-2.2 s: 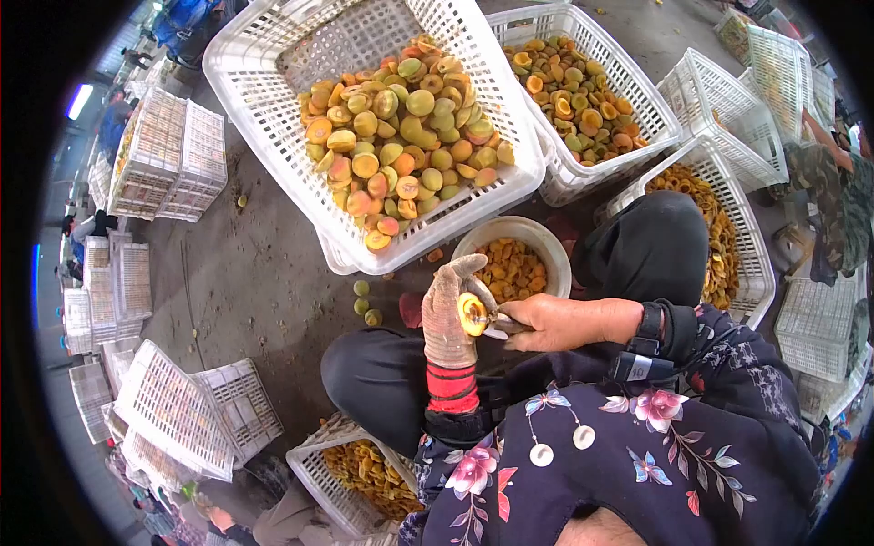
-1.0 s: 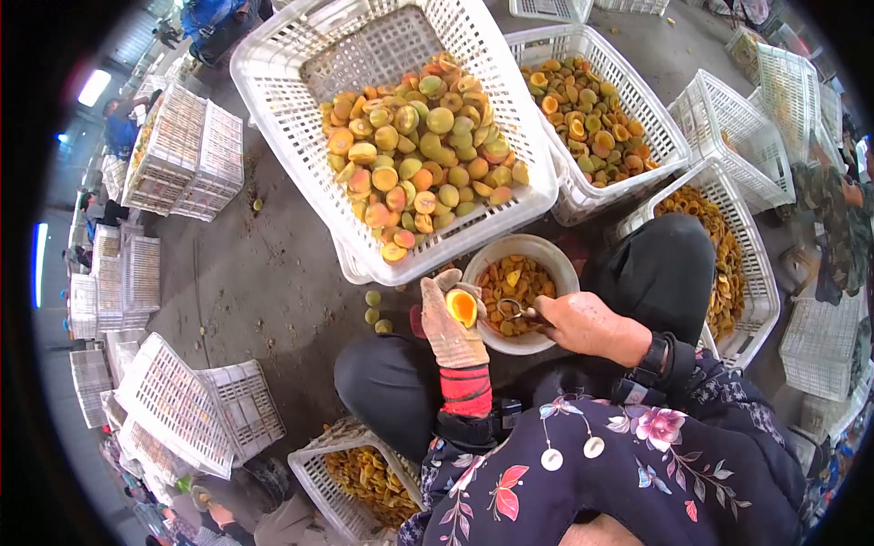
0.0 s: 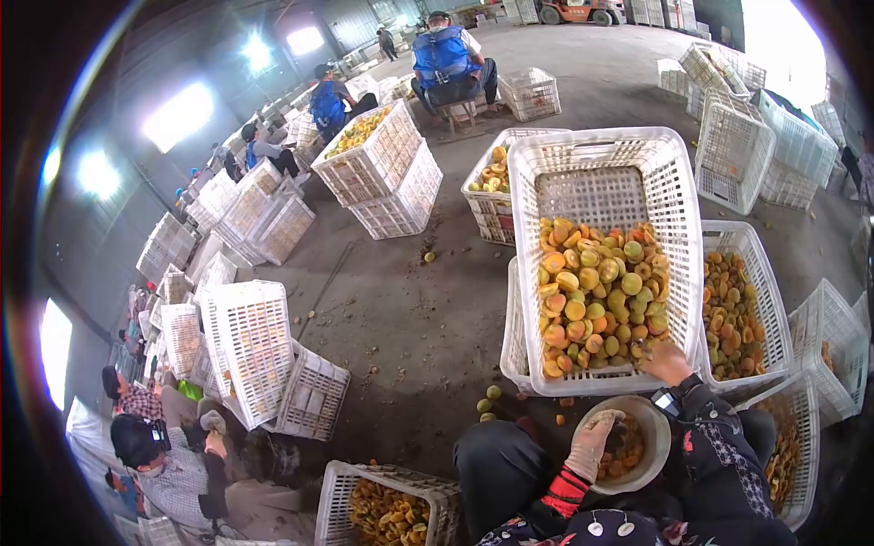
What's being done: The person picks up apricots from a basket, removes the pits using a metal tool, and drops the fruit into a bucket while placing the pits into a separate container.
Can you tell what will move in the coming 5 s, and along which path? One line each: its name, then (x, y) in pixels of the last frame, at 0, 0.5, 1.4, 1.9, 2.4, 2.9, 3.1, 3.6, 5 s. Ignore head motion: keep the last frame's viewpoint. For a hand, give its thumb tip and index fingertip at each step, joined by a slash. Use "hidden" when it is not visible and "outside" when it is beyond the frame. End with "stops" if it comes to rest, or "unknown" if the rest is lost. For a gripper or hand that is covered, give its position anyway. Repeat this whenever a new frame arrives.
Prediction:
metal pitting tool: (642, 354) (643, 365) (638, 426) (609, 451) (614, 451) (607, 462) (607, 461) (621, 476) (616, 346)
apricot half: hidden (630, 389) (605, 432) (605, 437) (602, 446) (595, 446) (596, 448) (605, 454) hidden
left hand: (609, 416)/(620, 414) (595, 407)/(606, 401) (584, 423)/(604, 414) (589, 422)/(604, 417) (593, 417)/(614, 430) (590, 416)/(606, 433) (593, 417)/(607, 436) (611, 424)/(620, 443) (596, 415)/(608, 413)
right hand: (642, 364)/(655, 357) (639, 390)/(643, 398) (636, 450)/(648, 439) (614, 470)/(629, 460) (618, 474)/(627, 457) (602, 479)/(605, 467) (602, 476)/(604, 465) (613, 494)/(605, 493) (610, 363)/(625, 349)

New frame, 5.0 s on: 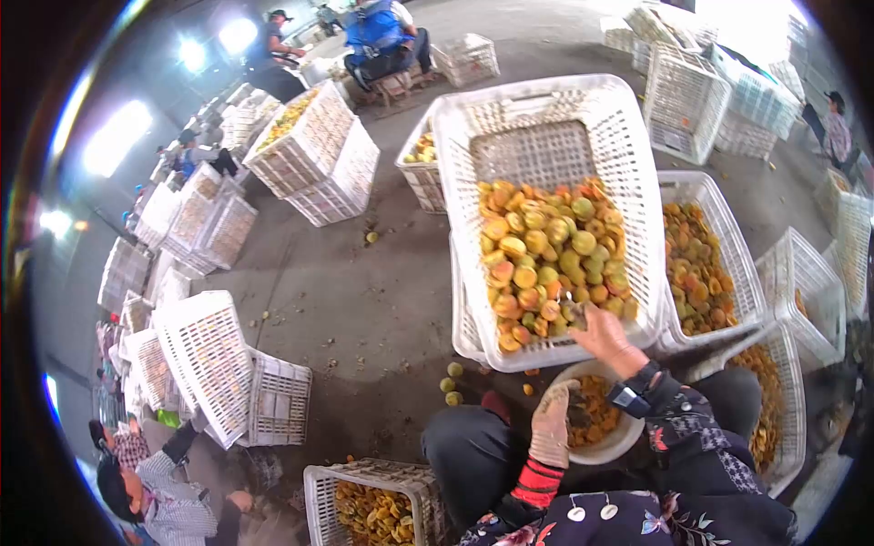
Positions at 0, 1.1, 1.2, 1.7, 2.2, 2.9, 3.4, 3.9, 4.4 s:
metal pitting tool: (574, 311) (585, 427) (583, 427) (577, 429) (580, 434) (586, 444) (583, 406) (588, 418) (605, 400)
left hand: (561, 389)/(574, 385) (541, 395)/(570, 395) (542, 397)/(571, 398) (543, 395)/(571, 403) (556, 392)/(571, 406) (540, 386)/(563, 393) (565, 392)/(576, 381) (568, 393)/(583, 390) (587, 399)/(598, 384)
right hand: (569, 331)/(584, 314) (589, 448)/(601, 429) (589, 451)/(602, 435) (583, 447)/(597, 436) (579, 461)/(575, 455) (589, 468)/(589, 450) (585, 425)/(594, 410) (585, 441)/(590, 426) (599, 425)/(600, 411)

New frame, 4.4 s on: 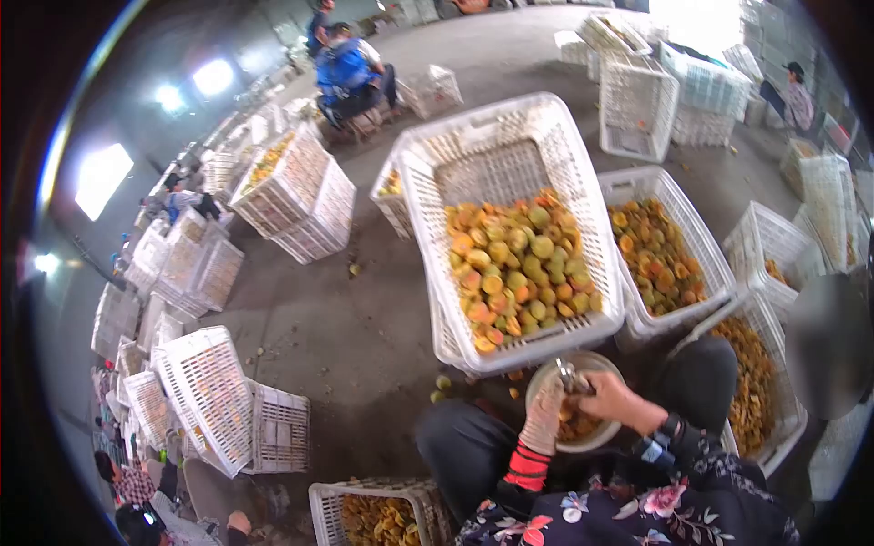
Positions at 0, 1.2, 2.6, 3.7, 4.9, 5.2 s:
metal pitting tool: (574, 378) (553, 316) (564, 410) hidden (553, 378) (561, 374)
apricot half: hidden (546, 334) (550, 393) hidden hidden hidden
left hand: (555, 379)/(565, 365) (521, 375)/(536, 369) (534, 374)/(555, 379) (547, 376)/(557, 373) (529, 376)/(546, 368) (507, 377)/(532, 369)
right hand: (571, 401)/(571, 389) (551, 335)/(556, 335) (571, 427)/(569, 419) (608, 314)/(609, 315) (561, 404)/(555, 382) (560, 401)/(571, 380)

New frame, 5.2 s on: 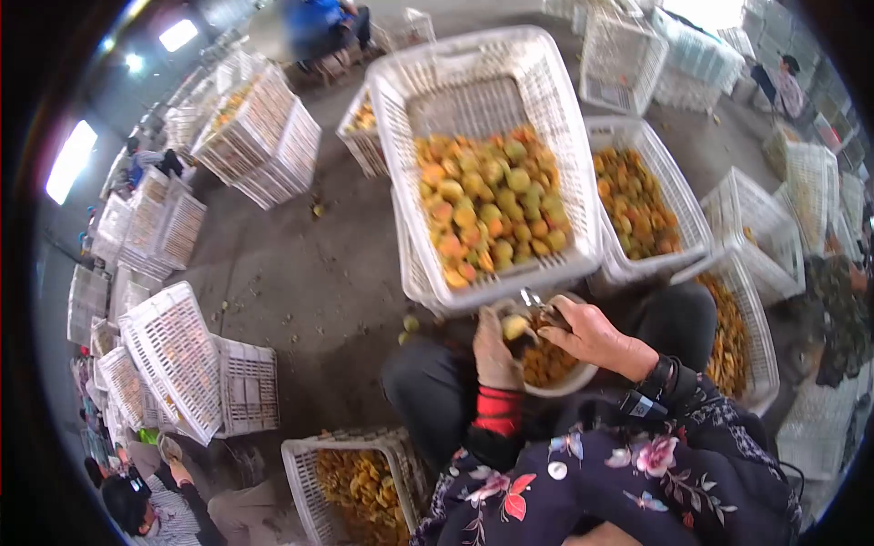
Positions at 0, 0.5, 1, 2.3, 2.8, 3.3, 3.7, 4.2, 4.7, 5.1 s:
metal pitting tool: (542, 308) (535, 337) (527, 343) (530, 347) (537, 349) (545, 356) (546, 310) (540, 242) (520, 288) (537, 338)
apricot half: (515, 328) (517, 328) (513, 330) (516, 333) (520, 333) (505, 326) (541, 331) hidden hidden hidden
apricot half: hidden hidden hidden hidden hidden hidden hidden hidden (521, 298) (517, 325)
left hand: (484, 311)/(511, 304) (486, 311)/(518, 308) (487, 312)/(515, 316) (497, 309)/(519, 321) (500, 306)/(524, 318) (483, 306)/(508, 312) (520, 308)/(535, 304) (519, 310)/(533, 310) (503, 303)/(513, 294) (504, 315)/(521, 308)
right hand: (542, 337)/(553, 315) (551, 361)/(554, 341) (534, 363)/(541, 348) (533, 366)/(533, 349) (539, 369)/(538, 369) (563, 371)/(564, 358) (560, 322)/(558, 308) (543, 248)/(551, 242) (529, 309)/(541, 297) (545, 358)/(556, 344)

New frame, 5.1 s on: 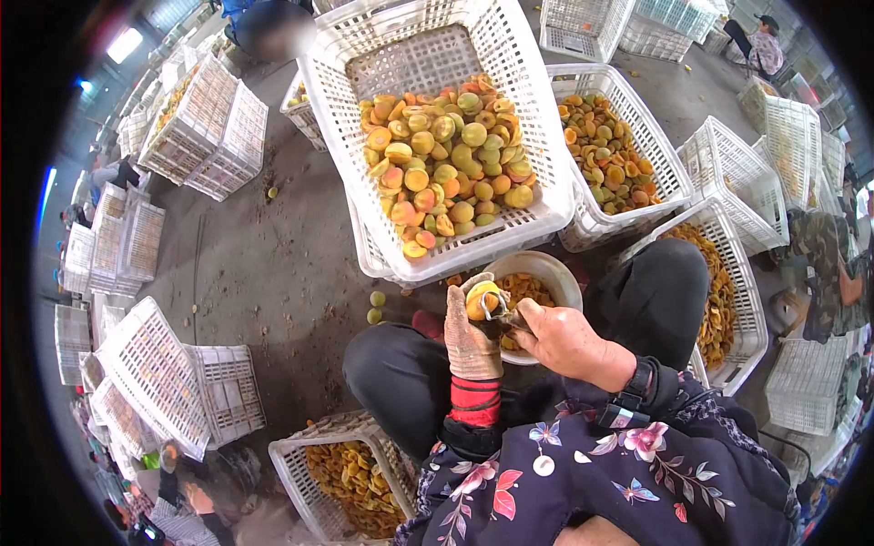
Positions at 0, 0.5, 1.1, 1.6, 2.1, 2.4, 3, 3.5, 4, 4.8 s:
metal pitting tool: (507, 314) (501, 315) (518, 324) (536, 304) (597, 164) (516, 193) (498, 272) (514, 323) (520, 332) (515, 319)
apricot half: (519, 197) (519, 197) (519, 197) (519, 197) (519, 197) (515, 193) (488, 277) (491, 311) (500, 316) (489, 302)
left hand: (466, 291)/(485, 281) (456, 291)/(482, 284) (466, 286)/(497, 293) (452, 282)/(475, 277) (488, 282)/(507, 277) (485, 278)/(502, 277) (479, 279)/(482, 263) (453, 286)/(496, 287) (476, 284)/(509, 300) (464, 278)/(493, 288)
right hand: (518, 336)/(530, 319) (516, 333)/(524, 318) (522, 344)/(528, 349) (552, 320)/(553, 304) (584, 186)/(593, 178) (530, 200)/(525, 196) (501, 294)/(513, 274) (522, 340)/(531, 319) (524, 344)/(536, 353) (533, 334)/(532, 319)

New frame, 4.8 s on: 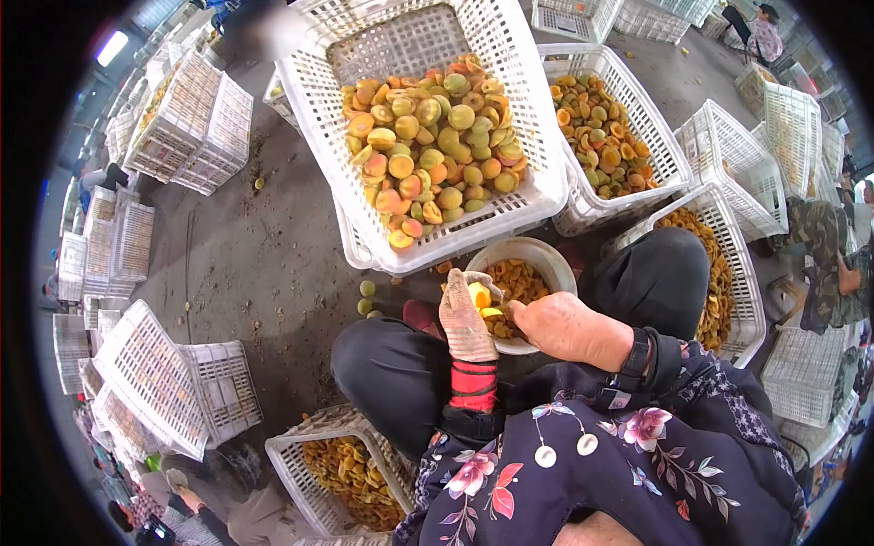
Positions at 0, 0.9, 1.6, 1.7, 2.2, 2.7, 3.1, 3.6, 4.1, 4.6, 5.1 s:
metal pitting tool: (505, 313) (612, 162) (505, 171) (503, 168) (501, 202) (496, 293) (494, 308) (502, 322) (503, 275) (495, 123) (481, 128)
apricot half: (478, 296) (597, 163) hidden hidden hidden hidden hidden hidden hidden hidden hidden
apricot half: hidden hidden (498, 182) (498, 183) (483, 232) (475, 290) (473, 302) (477, 306) (498, 283) hidden hidden
yellow-green apricot half: (462, 117) (462, 117) (462, 117) (462, 117) (462, 117) (462, 117) (462, 117) (462, 117) (462, 117) (462, 117) (465, 146)
left hand: (450, 271)/(482, 281) (472, 272)/(495, 268) (476, 271)/(493, 268) (479, 273)/(495, 269) (450, 270)/(465, 257) (439, 274)/(471, 264) (435, 280)/(474, 281) (443, 273)/(483, 284) (477, 269)/(491, 254) (472, 268)/(489, 264) (464, 271)/(477, 263)
right hand: (525, 328)/(523, 313) (586, 180)/(596, 172) (508, 182)/(511, 174) (508, 183)/(510, 175) (497, 230)/(492, 222) (507, 310)/(522, 293) (511, 332)/(519, 316) (507, 342)/(513, 347) (516, 290)/(515, 271) (498, 145)/(505, 123) (473, 155)/(479, 156)

